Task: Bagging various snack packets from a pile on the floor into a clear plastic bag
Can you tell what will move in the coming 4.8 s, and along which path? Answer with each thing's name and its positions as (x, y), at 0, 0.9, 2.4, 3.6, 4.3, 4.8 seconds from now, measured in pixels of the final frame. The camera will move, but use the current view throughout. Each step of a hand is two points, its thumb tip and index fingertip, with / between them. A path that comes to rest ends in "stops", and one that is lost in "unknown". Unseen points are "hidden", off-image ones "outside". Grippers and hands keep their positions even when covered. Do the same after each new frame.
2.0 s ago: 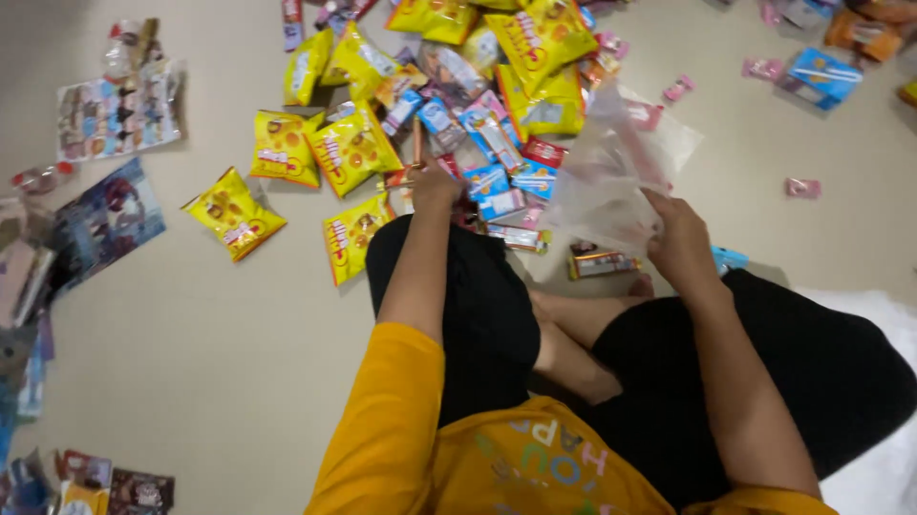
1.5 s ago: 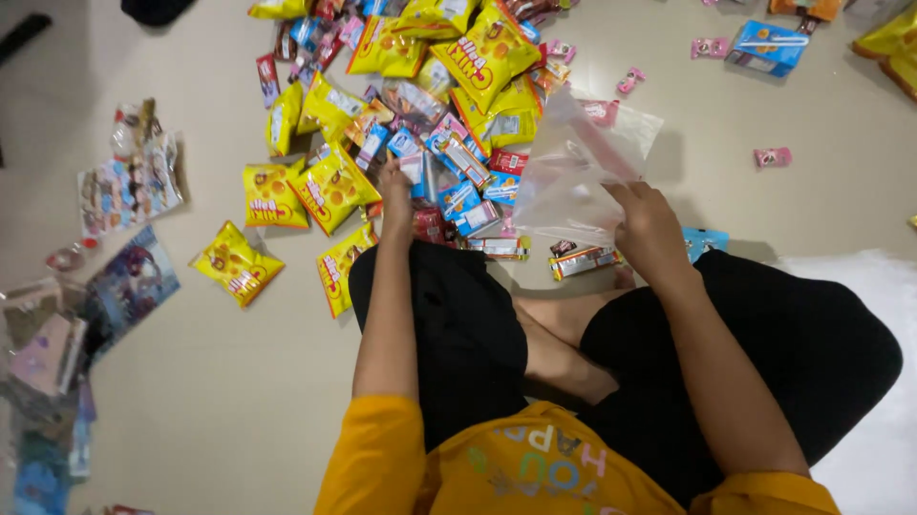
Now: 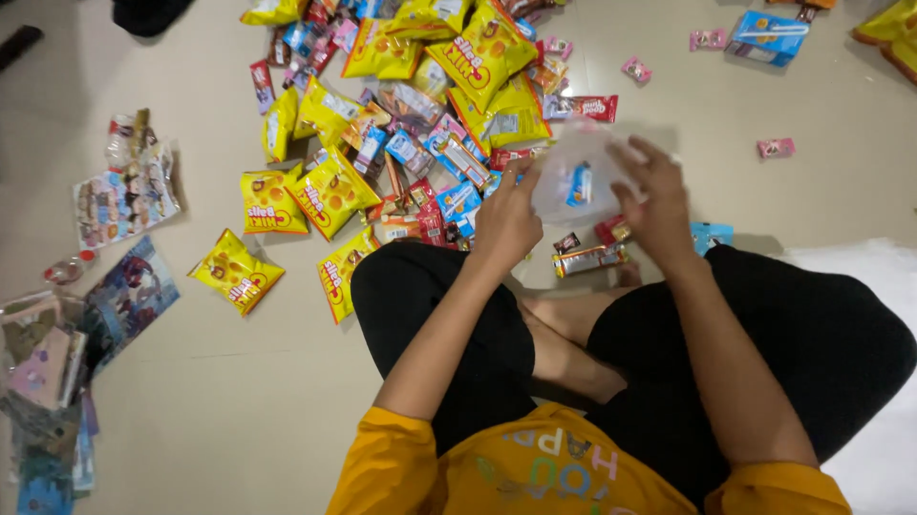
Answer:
clear plastic bag: (580, 175) (538, 195) (569, 169) (584, 190) (545, 193) (547, 184)
small blue milk carton: (579, 185) (523, 197) (543, 193) (565, 192) hidden hidden
red cookie packet: (613, 229) (654, 181) hidden (568, 214) (526, 215) (518, 213)
gold and silver wafer bar: (589, 260) (589, 260) (560, 211) (565, 204) (521, 204) (517, 201)
left hand: (527, 217)/(541, 175) (514, 206)/(531, 179) (521, 214)/(536, 163) (490, 200)/(513, 163) stops
right hand: (627, 184)/(616, 147) (636, 195)/(661, 167) (577, 210)/(572, 188) (589, 227)/(576, 214) (556, 285)/(548, 267) (526, 247)/(527, 227)

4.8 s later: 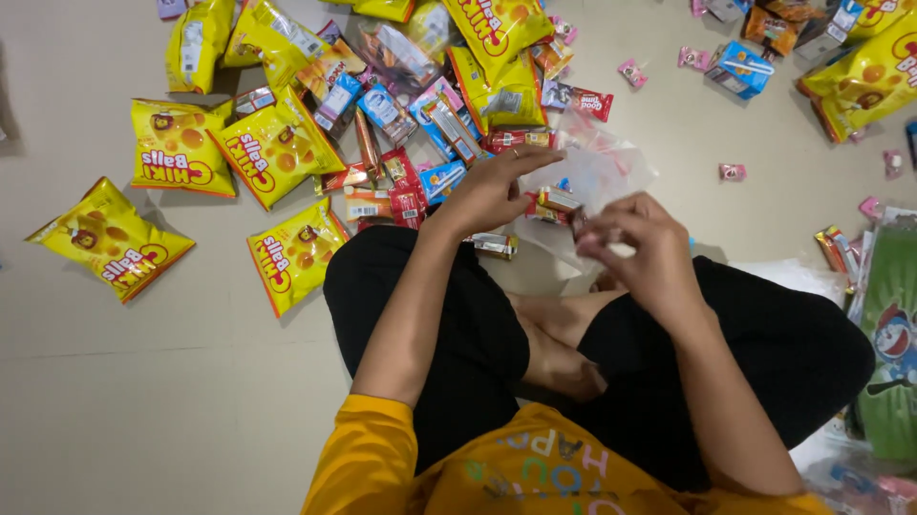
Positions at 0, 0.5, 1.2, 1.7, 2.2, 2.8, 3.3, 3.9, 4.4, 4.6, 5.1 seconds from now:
clear plastic bag: (595, 186) (590, 174) (609, 179) (616, 177) (604, 180) (598, 175) (602, 177) (626, 172) (631, 170) (624, 170) (637, 173)
red cookie packet: (547, 212) (569, 218) (603, 211) (622, 207) (615, 213) (617, 207) (620, 198) hidden hidden hidden hidden
orange cracker packet: (331, 67) (331, 67) (331, 67) (331, 67) (331, 67) (341, 59) (323, 70) (594, 201) (601, 206) stops
yellow Chiki Balls bag: (278, 147) (278, 147) (278, 147) (278, 147) (265, 155) (233, 174) stops
yellow Chiki Balls bag: (499, 27) (499, 27) (499, 27) (499, 27) (499, 27) (499, 27) (499, 27) (499, 27) (499, 27) (496, 16) (536, 27)
left hand: (522, 198)/(561, 158) (534, 206)/(574, 159) (555, 218)/(588, 183) (405, 145)/(386, 120) (324, 137)/(323, 117) (333, 97)/(315, 60) (343, 66)/(328, 80) (584, 209)/(595, 189) (511, 97)/(476, 84) (506, 80)/(450, 66) (503, 80)/(484, 85)
right hand: (571, 254)/(577, 232) (586, 229)/(596, 212) (646, 224)/(644, 190) (650, 224)/(651, 185) (645, 231)/(643, 187) (643, 225)/(644, 163) (638, 218)/(637, 165) (647, 227)/(650, 163) (638, 222)/(647, 159) (637, 223)/(647, 160) (639, 220)/(648, 152)

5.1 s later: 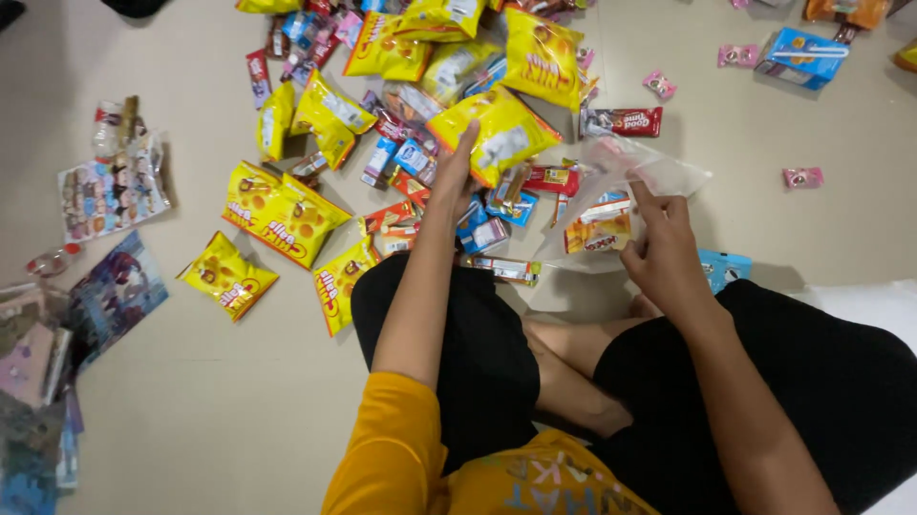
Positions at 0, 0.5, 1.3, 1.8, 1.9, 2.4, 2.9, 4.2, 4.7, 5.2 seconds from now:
clear plastic bag: (623, 200) (634, 192) (629, 198) (616, 215) (614, 223) (613, 268) (595, 267) (896, 377) outside outside
orange cracker packet: (598, 232) (595, 251) hidden hidden hidden hidden hidden hidden hidden hidden
yellow Chiki Balls bag: (494, 134) (586, 218) (614, 238) (601, 225) (600, 233) (596, 264) (606, 232) (894, 407) outside outside
left hand: (485, 126)/(478, 130) (551, 256)/(560, 189) (596, 247)/(627, 215) (581, 262)/(602, 206) (582, 283)/(615, 214) (529, 368)/(584, 247) (514, 313)/(516, 304) (447, 288)/(456, 247) unknown
right hand: (632, 248)/(631, 178) (628, 251)/(645, 189) (665, 239)/(672, 190) (657, 234)/(669, 205) (654, 233)/(669, 206) (677, 238)/(696, 197) (692, 256)/(725, 219) outside outside outside

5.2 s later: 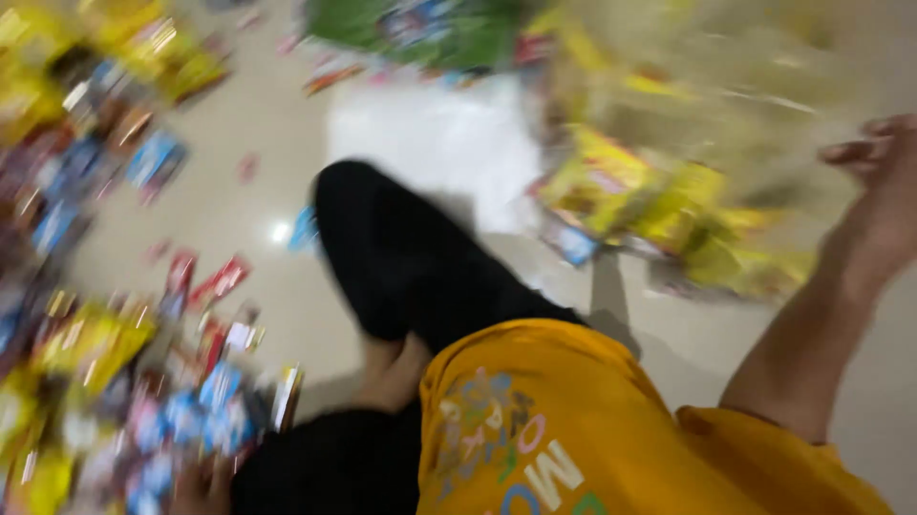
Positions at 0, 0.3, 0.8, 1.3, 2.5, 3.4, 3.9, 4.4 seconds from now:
clear plastic bag: hidden hidden hidden (409, 136) (365, 140) (178, 327) (198, 367) (80, 368)
right hand: (881, 141)/(870, 156) (549, 129)/(551, 109) (442, 198)/(437, 192) (396, 161)/(392, 115) (371, 145)/(364, 131) (203, 320)/(176, 298) (244, 346)/(249, 332) (189, 336)/(140, 367)

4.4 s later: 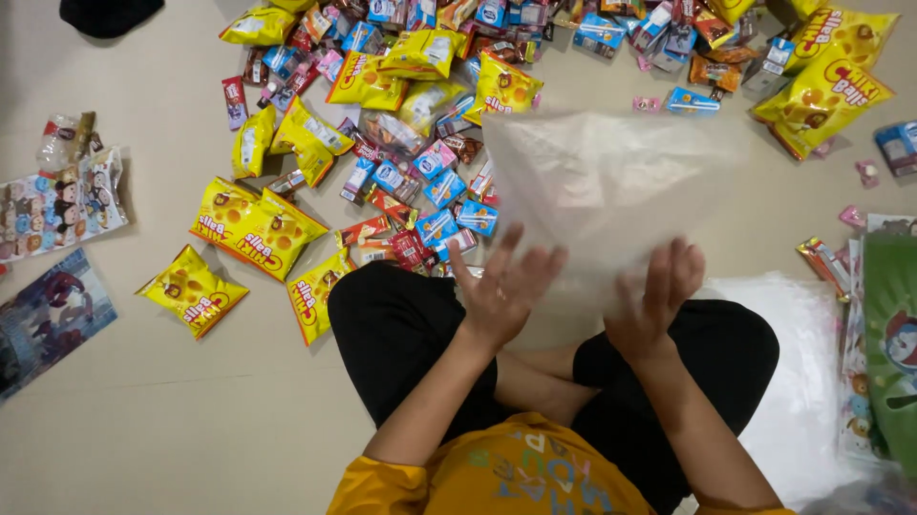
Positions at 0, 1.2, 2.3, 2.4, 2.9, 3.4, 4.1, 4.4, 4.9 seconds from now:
clear plastic bag: (609, 193) (536, 253) (529, 229) (529, 237) (531, 243) (538, 235) (538, 240) (536, 240) (541, 229)
small blue milk carton: (457, 245) (459, 234) (541, 274) (532, 273) (532, 270) (536, 270) (540, 269) (541, 268) (548, 259)
red cookie packet: (410, 250) (410, 250) (410, 250) (410, 250) (411, 244) (560, 271) (543, 283) (542, 283) (553, 287)
gold and silver wafer bar: (467, 272) (467, 272) (467, 272) (467, 272) (467, 272) (467, 272) (475, 271) (469, 254) (552, 267)
left hand: (545, 247)/(566, 236) (465, 244)/(460, 225) (530, 269)/(544, 253) (508, 254)/(513, 233) (404, 238)/(390, 219) (548, 276)/(562, 272) (471, 286)/(468, 259) (470, 272)/(458, 249) (534, 273)/(543, 266)
right hand: (636, 269)/(610, 240) (573, 305)/(566, 252) (567, 303)/(561, 257) (569, 295)/(564, 248) (568, 297)/(564, 252) (571, 294)/(573, 247) (572, 293)/(577, 243) stops

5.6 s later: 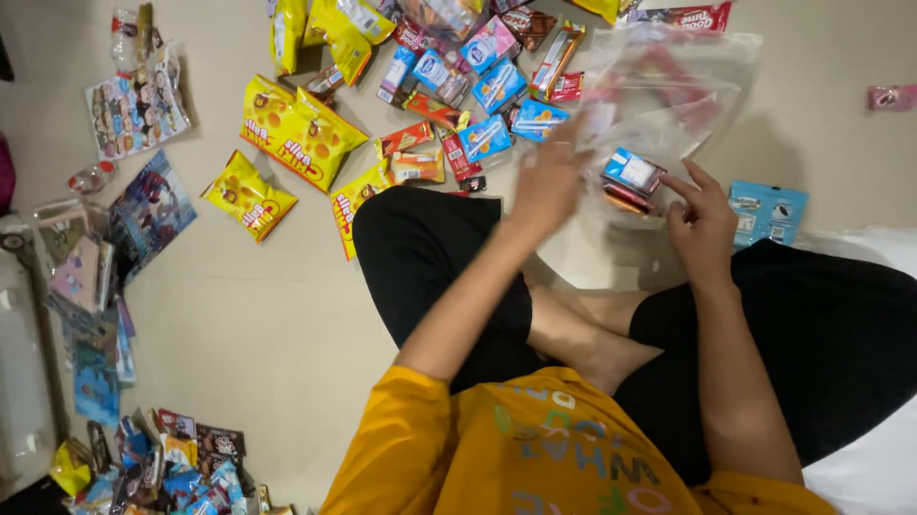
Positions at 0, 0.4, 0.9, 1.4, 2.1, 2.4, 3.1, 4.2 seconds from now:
orange cracker packet: (418, 166) (425, 165) (433, 160) (634, 195) stops
left hand: (583, 169)/(593, 152) (417, 169)/(413, 144) (420, 154)/(424, 155) (589, 164)/(596, 154) (473, 182)/(454, 163) (484, 187)/(455, 163) (478, 173)/(469, 167) (421, 111)/(429, 79)
right hand: (678, 205)/(662, 176) (655, 209)/(657, 169) (659, 208)/(664, 167) (660, 216)/(677, 163) (658, 219)/(680, 158) (660, 219)/(679, 158) (660, 219)/(677, 157) (659, 213)/(669, 158)

